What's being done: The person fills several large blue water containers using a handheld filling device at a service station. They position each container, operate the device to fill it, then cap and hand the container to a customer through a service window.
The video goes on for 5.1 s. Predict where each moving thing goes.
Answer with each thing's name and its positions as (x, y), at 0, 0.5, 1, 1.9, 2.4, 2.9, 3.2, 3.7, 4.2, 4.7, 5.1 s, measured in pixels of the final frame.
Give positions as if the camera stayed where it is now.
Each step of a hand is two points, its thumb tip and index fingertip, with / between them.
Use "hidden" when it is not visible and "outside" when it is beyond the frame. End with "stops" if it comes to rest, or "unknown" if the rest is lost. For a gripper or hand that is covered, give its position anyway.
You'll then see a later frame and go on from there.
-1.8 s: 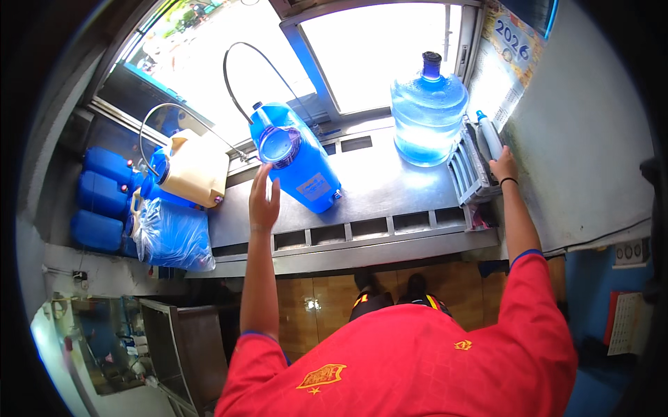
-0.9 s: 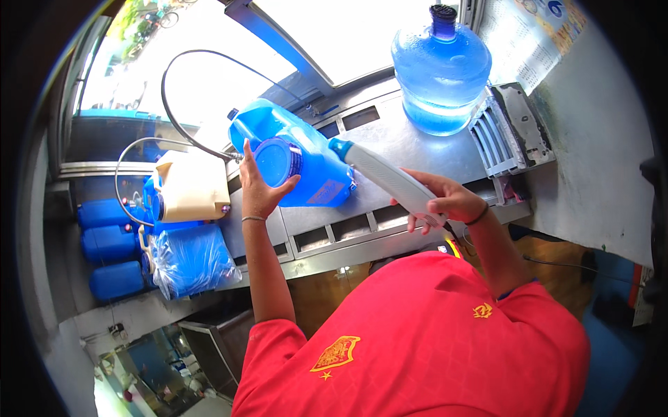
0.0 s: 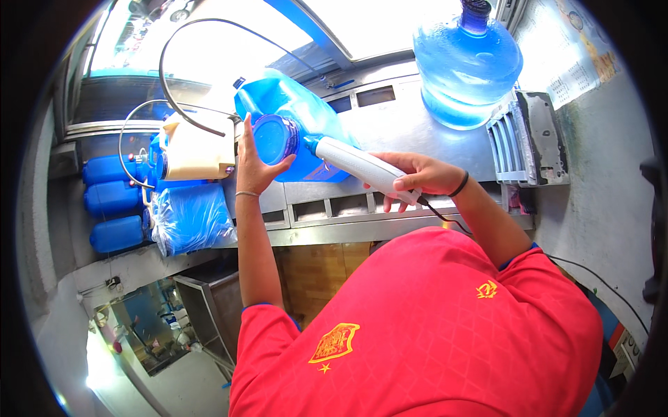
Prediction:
white heat gun with blue nozzle: (361, 166) (357, 162) (363, 169) (362, 166) (362, 170) (367, 159) (365, 156) (367, 163) (369, 150) (366, 156) (367, 158)
left hand: (294, 158)/(246, 115) (295, 157)/(246, 114) (289, 164)/(240, 128) (295, 154)/(248, 148) (286, 168)/(230, 144) (296, 154)/(239, 155) (296, 160)/(238, 163) (285, 169)/(235, 144) (301, 148)/(246, 161) (283, 166)/(234, 144) (291, 160)/(240, 152)
right hand: (395, 185)/(362, 158) (392, 178)/(358, 153) (399, 185)/(362, 161) (404, 175)/(365, 158) (403, 178)/(363, 161) (410, 169)/(370, 154) (409, 163)/(369, 152) (410, 172)/(368, 158) (413, 156)/(373, 147) (411, 164)/(369, 153) (411, 164)/(371, 154)

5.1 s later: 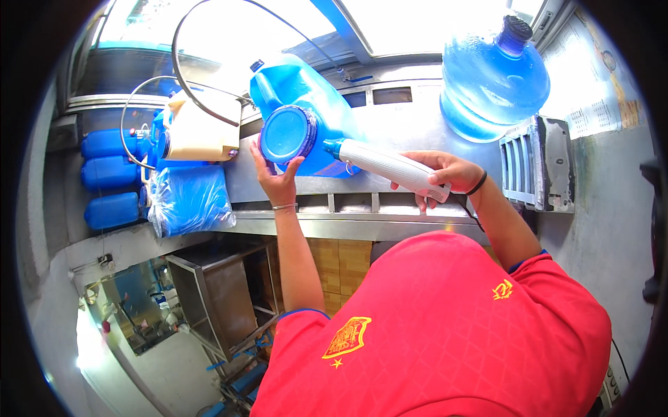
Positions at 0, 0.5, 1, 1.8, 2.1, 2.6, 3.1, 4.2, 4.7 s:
white heat gun with blue nozzle: (387, 166) (391, 153) (386, 168) (378, 181) (379, 180) (337, 214) (313, 209) (324, 129) (315, 100)
left hand: (305, 155)/(251, 141) (276, 155)/(239, 160) (242, 161)/(238, 129) (240, 151)/(247, 125) (251, 156)/(250, 135) (233, 152)/(252, 111) (258, 149)/(272, 113) (271, 151)/(272, 120) (275, 149)/(273, 121)
right hand: (433, 180)/(390, 161) (440, 167)/(392, 152) (434, 184)/(388, 163) (417, 204)/(379, 169) (417, 205)/(381, 171) (350, 257)/(348, 195) (307, 249)/(337, 189) (334, 105)/(337, 136) (319, 53)/(327, 101)

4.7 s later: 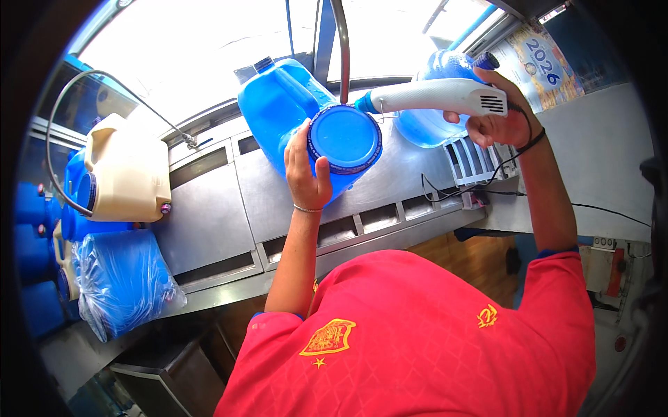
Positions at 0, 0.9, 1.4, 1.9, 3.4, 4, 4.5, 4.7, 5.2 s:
white heat gun with blue nozzle: (433, 96) (403, 75) (395, 62) (406, 60) (424, 76) (414, 70) (412, 68) (411, 69) (429, 99)
round blue jerrycan cap with seal: (344, 139) (344, 139) (344, 139) (344, 139) (337, 140) (333, 140) (330, 141) (329, 142) (341, 140)
left hand: (326, 156)/(305, 125) (321, 154)/(306, 125) (318, 154)/(308, 126) (319, 154)/(307, 126) (307, 155)/(298, 128) unknown
right hand: (482, 65)/(440, 99) (436, 37)/(409, 76) (423, 20)/(398, 62) (436, 20)/(413, 59) (452, 42)/(436, 79) (440, 39)/(430, 79) (438, 39)/(431, 79) (440, 41)/(433, 81) (463, 77)/(427, 90)

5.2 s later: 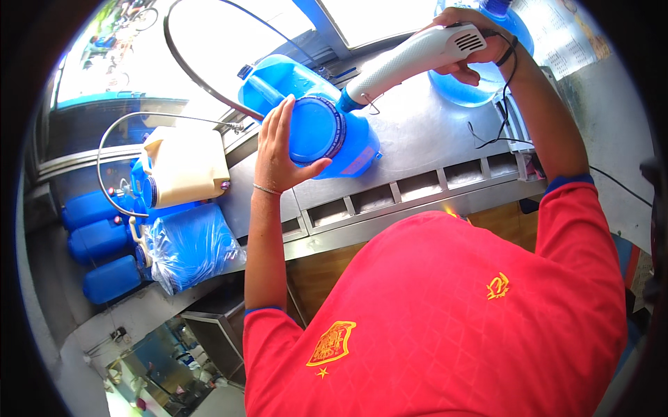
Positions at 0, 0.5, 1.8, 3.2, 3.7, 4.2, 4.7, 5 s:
white heat gun with blue nozzle: (408, 60) (404, 59) (413, 73) (414, 87) (404, 85) (414, 94) (414, 92) (407, 85)
left hand: (330, 157)/(293, 99) (333, 157)/(298, 91) (327, 168)/(282, 97) (317, 168)/(304, 95) (311, 166)/(308, 92) (324, 157)/(281, 100) (315, 164)/(291, 97) (312, 165)/(294, 96)
right hand: (440, 22)/(409, 48) (434, 24)/(427, 67) (439, 41)/(428, 81) (443, 63)/(421, 96) (431, 63)/(417, 98) (446, 75)/(427, 108) (449, 74)/(423, 102) (444, 66)/(417, 91)

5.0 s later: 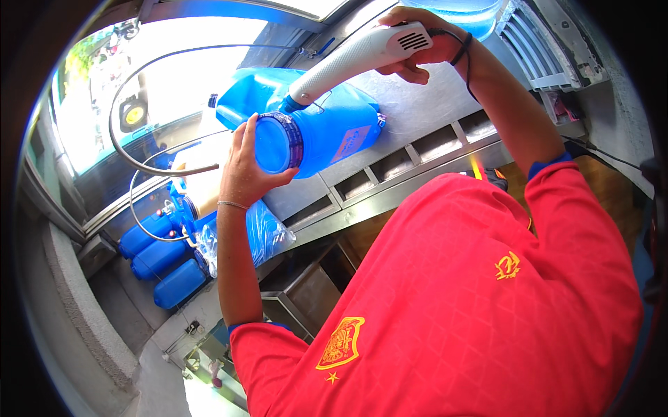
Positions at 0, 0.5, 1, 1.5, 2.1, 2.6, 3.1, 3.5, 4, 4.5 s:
white heat gun with blue nozzle: (353, 60) (361, 61) (373, 72) (369, 67) (366, 69) (367, 70) (352, 60) (354, 61) (365, 73) (432, 98)
left hand: (294, 170)/(254, 114) (292, 176)/(257, 112) (293, 179)/(262, 113) (298, 163)/(255, 113) (288, 176)/(259, 111) (287, 176)/(259, 112) (288, 176)/(260, 112) (298, 160)/(242, 130) (282, 159)/(250, 148) (294, 155)/(256, 111)
right hand: (386, 22)/(372, 59) (388, 28)/(377, 67) (406, 35)/(383, 62) (413, 38)/(388, 69) (403, 33)/(373, 60) (397, 35)/(368, 65) (378, 21)/(376, 67) (380, 24)/(376, 68) (396, 41)/(371, 69) (507, 141)/(428, 85)

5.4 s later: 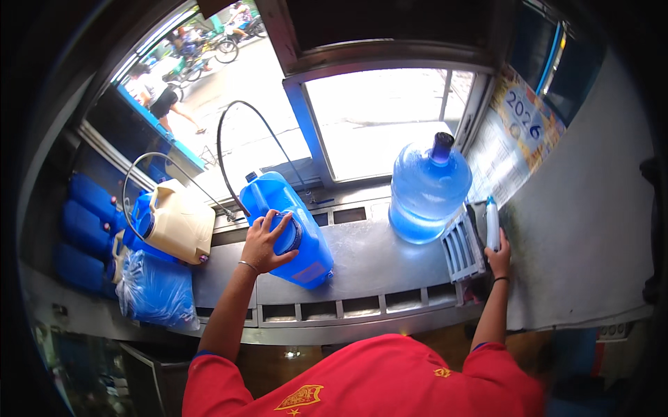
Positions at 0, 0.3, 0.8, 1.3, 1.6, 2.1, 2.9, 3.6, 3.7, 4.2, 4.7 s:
left hand: (294, 253)/(286, 214) (303, 233)/(275, 210) (296, 256)/(306, 228) (302, 282)/(259, 242) (307, 273)/(266, 241) (308, 274)/(267, 243) (306, 274)/(267, 241) stops
right hand: (488, 250)/(501, 229) (491, 239)/(503, 220) (433, 221)/(436, 205) (275, 261)/(260, 227) (292, 263)/(268, 222) (288, 262)/(279, 222) (275, 250)/(276, 218) (279, 248)/(288, 210) (283, 259)/(274, 221) (282, 256)/(270, 218) (277, 253)/(269, 215)

